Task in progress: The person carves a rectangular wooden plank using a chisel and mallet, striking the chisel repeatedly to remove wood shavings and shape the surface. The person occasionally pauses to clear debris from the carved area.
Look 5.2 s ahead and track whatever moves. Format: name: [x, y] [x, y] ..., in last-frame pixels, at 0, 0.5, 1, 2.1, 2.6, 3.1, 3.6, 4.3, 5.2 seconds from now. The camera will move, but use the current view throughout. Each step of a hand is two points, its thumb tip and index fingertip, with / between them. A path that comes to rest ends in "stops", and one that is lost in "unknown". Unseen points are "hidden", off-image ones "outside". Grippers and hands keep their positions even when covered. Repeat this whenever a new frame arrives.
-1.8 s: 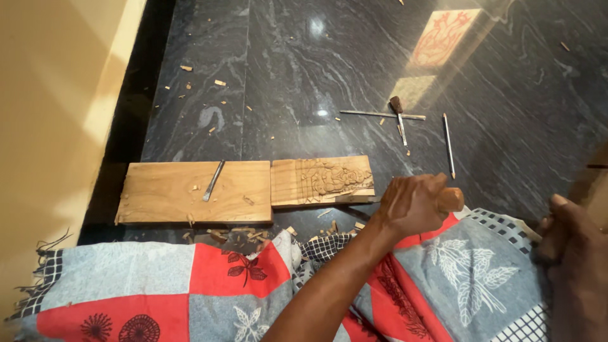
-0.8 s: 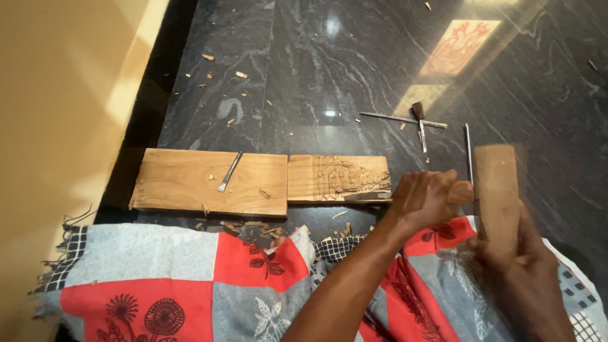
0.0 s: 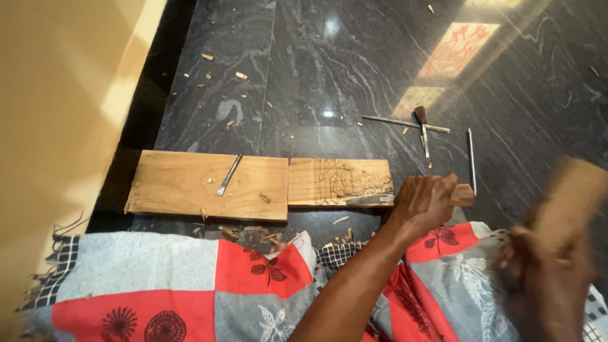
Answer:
wooden-handled chisel: [411, 199] [407, 197] [405, 197] [403, 194] [406, 188] [294, 148] [317, 154] [356, 152] [334, 153]
wooden block mallet: [564, 211] [529, 209] [526, 205] [495, 201] [503, 198] [483, 198] [485, 193] [531, 171] [514, 176]
left hand: [446, 194]/[446, 189] [441, 193]/[443, 189] [440, 194]/[442, 189] [439, 180]/[440, 181] [440, 180]/[440, 170] [311, 116]/[308, 109] [329, 116]/[328, 127] [379, 144]/[375, 150] [354, 129]/[354, 130]
right hand: [504, 238]/[518, 224] [497, 235]/[511, 217] [488, 237]/[507, 209] [477, 233]/[502, 199] [471, 240]/[508, 195] [467, 236]/[496, 194] [468, 234]/[496, 191] [485, 228]/[548, 179] [477, 222]/[515, 192]

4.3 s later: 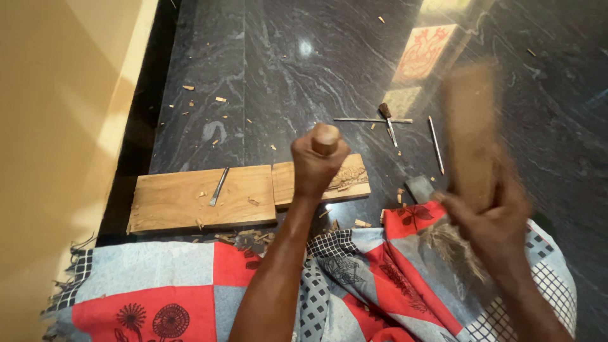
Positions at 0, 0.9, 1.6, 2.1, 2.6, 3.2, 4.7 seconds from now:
wooden-handled chisel: [324, 147] [304, 151] [316, 151] [306, 158] [276, 148] [292, 149] [306, 139]
wooden block mallet: [470, 141] [462, 148] [541, 99] [408, 151] [448, 153] [444, 155] [435, 151]
left hand: [343, 138]/[340, 144] [317, 128]/[318, 129] [336, 143]/[333, 145] [321, 144]/[323, 138] [286, 119]/[275, 115] [303, 125]/[295, 117] [321, 117]/[320, 116]
right hand: [442, 196]/[486, 145] [439, 194]/[466, 162] [469, 158]/[510, 129] [414, 202]/[438, 153] [434, 193]/[442, 177] [430, 195]/[441, 176] [424, 194]/[437, 172]

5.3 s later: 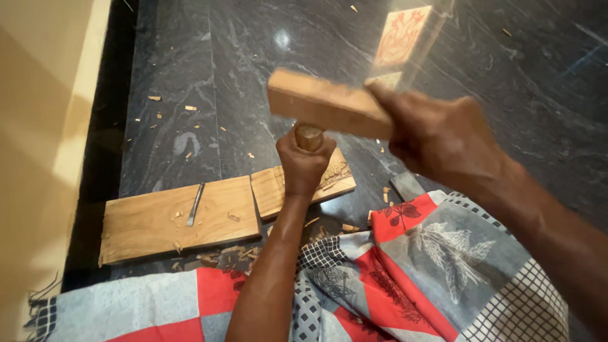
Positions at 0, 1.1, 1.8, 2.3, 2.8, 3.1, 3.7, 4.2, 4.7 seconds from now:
wooden-handled chisel: [310, 144] [278, 145] [292, 138] [273, 159] [323, 130] [329, 131] [311, 132] [273, 151] [285, 153]
wooden block mallet: [334, 105] [426, 153] [419, 152] [413, 153] [416, 146] [435, 59] [347, 61] [444, 141] [439, 137]
left hand: [328, 136]/[323, 134] [275, 104]/[278, 114] [312, 119]/[309, 119] [274, 130]/[273, 127] [341, 114]/[333, 115] [348, 123]/[337, 121] [330, 123]/[321, 119] [274, 122]/[269, 118] [291, 128]/[287, 123]
right hand: [383, 140]/[374, 82] [418, 198]/[427, 173] [414, 199]/[422, 171] [409, 203]/[420, 169] [409, 197]/[425, 158] [406, 122]/[430, 60] [391, 123]/[374, 71] [432, 189]/[454, 148] [430, 187]/[451, 149]

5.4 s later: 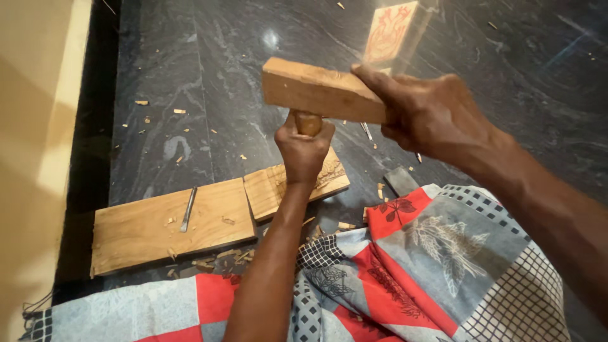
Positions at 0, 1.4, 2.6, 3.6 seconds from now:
wooden-handled chisel: [309, 133] [293, 142] [272, 159] [306, 144]
wooden block mallet: [329, 93] [435, 129] [399, 84] [448, 114]
left hand: [325, 121]/[317, 112] [303, 103]/[299, 110] [275, 128]/[270, 122] [321, 122]/[318, 120]
right hand: [387, 109]/[369, 47] [426, 180]/[448, 139] [414, 146]/[427, 84] [432, 162]/[465, 120]

